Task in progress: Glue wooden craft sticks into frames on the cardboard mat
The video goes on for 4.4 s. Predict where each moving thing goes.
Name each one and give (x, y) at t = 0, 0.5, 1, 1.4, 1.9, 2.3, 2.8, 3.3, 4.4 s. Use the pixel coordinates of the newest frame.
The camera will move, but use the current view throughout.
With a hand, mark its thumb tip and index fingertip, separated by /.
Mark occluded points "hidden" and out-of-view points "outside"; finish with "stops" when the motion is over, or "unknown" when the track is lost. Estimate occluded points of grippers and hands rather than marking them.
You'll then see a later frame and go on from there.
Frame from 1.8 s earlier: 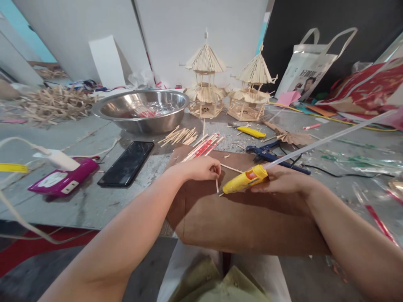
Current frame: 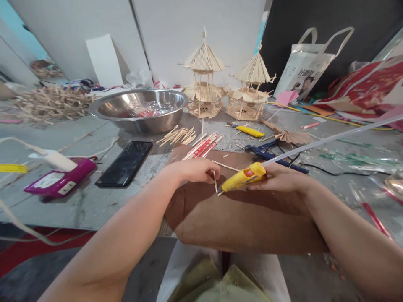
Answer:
yellow hot glue gun: (248, 176) (249, 174) (250, 174) (251, 174) (251, 173) (265, 148) (303, 133) (304, 143) (305, 146)
right hand: (251, 190)/(240, 185) (252, 189)/(240, 184) (254, 188)/(242, 183) (254, 189)/(241, 183) (255, 187)/(244, 181) (261, 160)/(260, 160) (293, 137)/(299, 139) (305, 142)/(315, 150) (229, 185)/(228, 185)

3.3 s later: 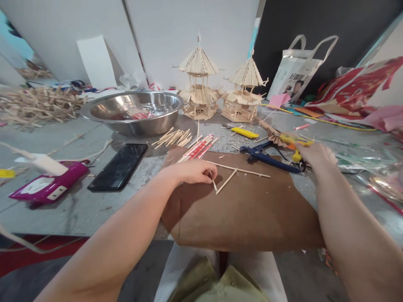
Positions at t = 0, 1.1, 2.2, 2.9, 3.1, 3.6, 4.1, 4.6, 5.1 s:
right hand: (297, 143)/(306, 150) (225, 186)/(224, 186) stops

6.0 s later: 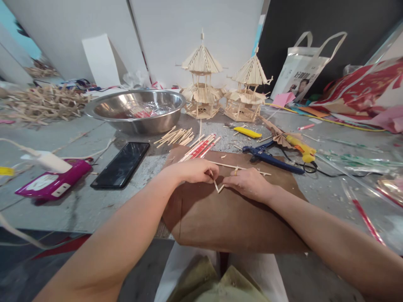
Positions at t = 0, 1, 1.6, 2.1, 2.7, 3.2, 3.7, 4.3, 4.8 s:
right hand: (227, 185)/(226, 186) (227, 184)/(226, 185) (240, 170)/(236, 172) (248, 171)/(248, 172) (247, 169)/(247, 171) (234, 180)/(229, 178) (229, 181)/(227, 183) (230, 182)/(224, 184) (230, 182)/(224, 183)

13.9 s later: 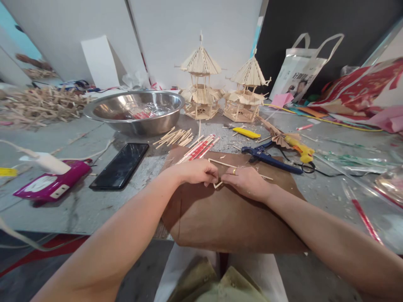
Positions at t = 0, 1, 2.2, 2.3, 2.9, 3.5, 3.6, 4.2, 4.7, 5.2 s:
right hand: (228, 181)/(224, 183) (227, 181)/(224, 183) (227, 181)/(223, 183) (227, 181)/(223, 183) (227, 181)/(223, 183) (227, 189)/(223, 186) (227, 196)/(223, 192) (224, 210)/(214, 195) (228, 189)/(225, 188) (225, 205)/(216, 194)

